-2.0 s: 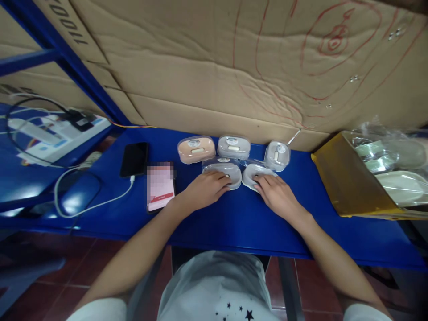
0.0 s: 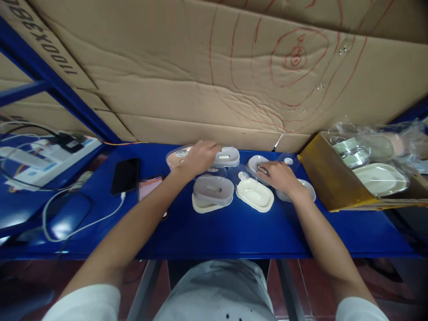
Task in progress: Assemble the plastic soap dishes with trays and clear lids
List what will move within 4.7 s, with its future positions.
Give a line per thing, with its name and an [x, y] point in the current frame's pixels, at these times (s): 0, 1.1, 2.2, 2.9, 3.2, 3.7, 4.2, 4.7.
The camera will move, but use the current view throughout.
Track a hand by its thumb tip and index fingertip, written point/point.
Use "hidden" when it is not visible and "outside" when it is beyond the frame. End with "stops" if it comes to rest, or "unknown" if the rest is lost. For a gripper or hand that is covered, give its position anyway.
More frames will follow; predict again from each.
peach soap dish: [178, 160] [186, 159] [205, 156] [223, 167] stops
gray soap dish: [259, 167] [271, 173] stops
gray soap dish: [226, 158] [223, 158] [264, 154] stops
cream tray: [209, 206] [209, 206] [209, 206] [209, 206] [209, 206] [209, 206] [198, 205] [207, 225]
cream tray: hidden hidden [225, 162] [233, 165] stops
cream tray: hidden hidden [203, 164] [247, 144] [246, 145] [237, 158] stops
clear lid with sticker: [213, 171] [213, 171] [213, 171] [213, 178] [213, 181] [193, 186] [187, 177] [187, 177]
clear lid with sticker: [243, 176] [243, 176] [243, 176] [243, 176] [243, 176] [244, 194] [253, 189] [253, 189]
clear lid with sticker: [225, 152] [221, 153] [203, 152] stops
left hand: [216, 153]/[220, 153] [187, 161]/[184, 148] [202, 158]/[203, 157] [225, 166]/[232, 153] [212, 175]/[218, 169] [206, 217]/[211, 196] [202, 208]/[203, 194] [203, 246]/[209, 240]
right hand: [259, 170]/[259, 168] [227, 163]/[224, 160] [226, 174]/[225, 168] [262, 143]/[264, 130] [255, 147]/[250, 137] [244, 198]/[240, 185] [254, 215]/[241, 201] [230, 203]/[226, 193]

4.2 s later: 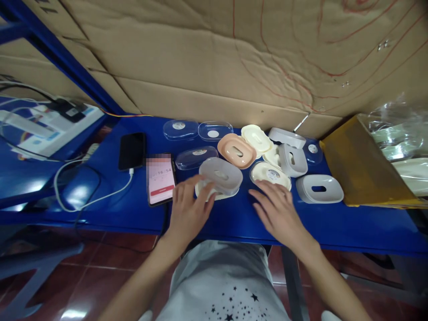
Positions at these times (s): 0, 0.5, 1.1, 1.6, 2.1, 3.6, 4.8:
peach soap dish: [236, 151] [236, 151] [236, 151] [236, 151] [236, 151] [238, 152] [222, 185]
gray soap dish: [221, 176] [233, 173] [230, 204] [229, 207] [229, 207] [198, 168] [194, 159]
gray soap dish: [320, 189] [320, 189] [320, 189] [320, 189] [320, 189] [320, 189] [278, 212]
cream tray: [213, 192] [221, 210] [231, 204] [229, 207] [229, 207] hidden hidden
clear lid with sticker: [197, 158] [197, 158] [197, 158] [198, 156] [225, 193] [198, 164] [196, 154]
left hand: [213, 192]/[214, 177] [213, 228]/[219, 223] [220, 219]/[224, 200] [203, 181]/[207, 160] [217, 212]/[225, 183] [207, 193]/[208, 172] [218, 205]/[224, 192]
right hand: [267, 203]/[255, 188] [241, 188]/[237, 177] [245, 225]/[232, 214] [260, 213]/[254, 197] [248, 227]/[249, 200] [251, 168]/[247, 168] [269, 236]/[269, 214]

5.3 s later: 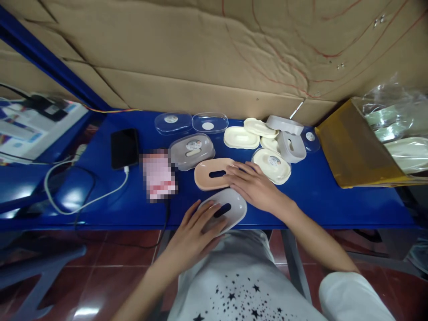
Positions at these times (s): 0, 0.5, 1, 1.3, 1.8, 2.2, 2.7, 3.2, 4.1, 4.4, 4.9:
peach soap dish: [215, 174] [223, 164] [223, 164] [223, 164] [223, 164] [223, 164] [223, 164] [223, 164] [250, 166] stops
gray soap dish: [223, 210] [217, 199] [222, 196] [239, 201] [243, 197] [250, 198] [250, 196] [232, 205] [236, 208] [247, 203] [243, 202]
cream tray: [272, 166] [272, 166] [276, 190] [240, 202] [244, 197] [250, 198] [250, 195] [232, 205] [236, 206] [248, 204] hidden
clear lid with sticker: [274, 162] [293, 179] [320, 181] [320, 181] [320, 181] [320, 181] [320, 181] [320, 181] [319, 183] [290, 198] [245, 199]
left hand: [219, 231]/[226, 221] [207, 216]/[216, 209] [211, 216]/[219, 208] [227, 219]/[234, 213] [232, 214]/[241, 209] [231, 214]/[241, 209] [236, 214]/[243, 208] [223, 221]/[228, 210] [224, 222]/[229, 216] [234, 217]/[238, 203] [234, 218]/[238, 204]
right hand: [235, 186]/[224, 179] [294, 191]/[296, 174] [283, 208]/[275, 199] [269, 209]/[263, 194] [262, 216]/[253, 203] [265, 216]/[260, 203] [265, 216]/[259, 200] [240, 171]/[230, 167] [313, 195]/[320, 174] [297, 214]/[297, 195] [251, 221]/[245, 204]

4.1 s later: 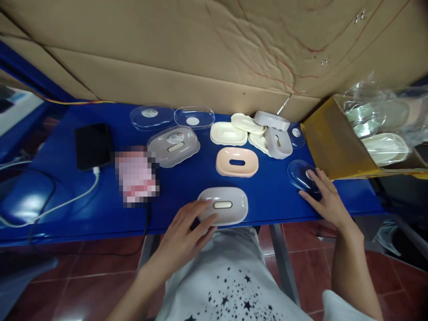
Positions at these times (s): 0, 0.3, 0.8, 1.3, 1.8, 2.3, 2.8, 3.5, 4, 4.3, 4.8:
peach soap dish: [237, 162] [237, 162] [237, 162] [237, 162] [255, 165] [252, 170] [231, 151] stops
gray soap dish: [223, 206] [234, 201] [230, 200] [218, 197] [204, 169] [182, 173] stops
gray soap dish: [278, 143] [278, 143] [278, 143] [278, 143] [278, 143] [284, 144] [285, 148] [252, 198] [244, 199] [242, 199] [241, 200]
cream tray: [223, 205] [234, 201] hidden hidden hidden hidden hidden hidden hidden hidden hidden
cream tray: [259, 142] [259, 142] [259, 142] [259, 142] [259, 142] [259, 142] [263, 145] [253, 173] [244, 201] [241, 201] [240, 201]
clear lid with sticker: [304, 177] [277, 193] [231, 197] [219, 194] [204, 166] [182, 168] stops
left hand: [212, 222]/[217, 215] [222, 216]/[225, 202] [221, 217]/[225, 202] [210, 214]/[210, 201] [200, 187]/[196, 172] [245, 193]/[254, 181] [242, 184]/[239, 162] [233, 214]/[240, 201] [229, 217]/[232, 205] stops
right hand: [299, 189]/[305, 168] [284, 208]/[284, 189] [239, 218]/[232, 202] [229, 214]/[218, 198] [269, 188]/[260, 177] [285, 158]/[282, 146] [275, 164]/[268, 154] [258, 217]/[244, 212] [246, 221]/[230, 215] [244, 222]/[227, 216] [241, 222]/[226, 216]

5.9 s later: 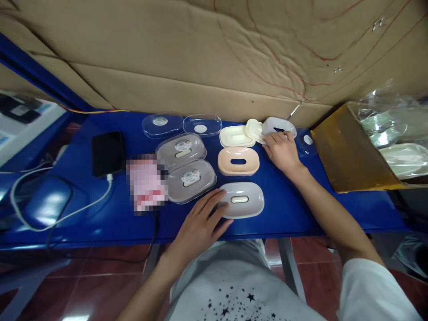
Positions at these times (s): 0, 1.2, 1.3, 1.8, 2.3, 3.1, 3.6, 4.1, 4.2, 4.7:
gray soap dish: [240, 200] [237, 205] [241, 212] [243, 215] [244, 217] [242, 202] [243, 206] [242, 206] [242, 206] [251, 203]
cream tray: [256, 131] [274, 201] [258, 196] [240, 206] [248, 202] [312, 154] stops
clear lid with sticker: [306, 143] [306, 143] [306, 143] [306, 143] [306, 143] [307, 142] [244, 202] [243, 203] [244, 203] [254, 200]
left hand: [230, 218]/[230, 207] [231, 223]/[236, 202] [231, 223]/[236, 204] [229, 221]/[230, 203] [228, 220]/[234, 202] [229, 219]/[233, 212] [229, 224]/[234, 207] [229, 223]/[236, 212] [231, 224]/[237, 213] [240, 219]/[249, 206]
right hand: [265, 144]/[263, 140] [307, 188]/[294, 177] [283, 184]/[276, 173] [249, 224]/[242, 203] [259, 215]/[252, 196] [294, 145]/[306, 140] [257, 220]/[258, 207] [252, 225]/[247, 211] [253, 225]/[248, 210] [262, 219]/[262, 207]

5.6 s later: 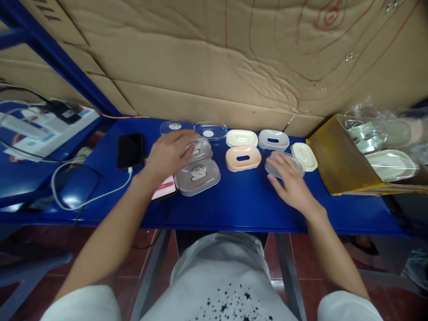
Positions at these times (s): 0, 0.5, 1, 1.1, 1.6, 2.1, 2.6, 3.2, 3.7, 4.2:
peach soap dish: [243, 159] [248, 177] [253, 187] [262, 189] [253, 194] [240, 200] [235, 204] [236, 198] [237, 205] [242, 200]
cream tray: [241, 139] [241, 139] [248, 139] [250, 148] [253, 197] [239, 200] [234, 203] hidden hidden hidden
clear lid with sticker: [211, 131] [211, 131] [211, 131] [211, 131] [211, 131] [211, 131] [221, 135] [235, 195] [238, 204] [243, 199]
left hand: [192, 143]/[197, 134] [215, 142]/[217, 138] [237, 151]/[240, 147] [238, 160]/[240, 159] [239, 210]/[245, 196] [234, 217]/[236, 208] [230, 221]/[234, 214] [232, 216]/[236, 204] [231, 227]/[236, 216] [230, 214]/[239, 213]
right hand: [269, 176]/[265, 159] [250, 194]/[241, 185] [256, 206]/[246, 196] [264, 208]/[256, 197] [254, 214]/[244, 201] [256, 198]/[244, 184] [227, 145]/[225, 146] [256, 205]/[250, 180] [251, 226]/[245, 206] [253, 221]/[248, 204]

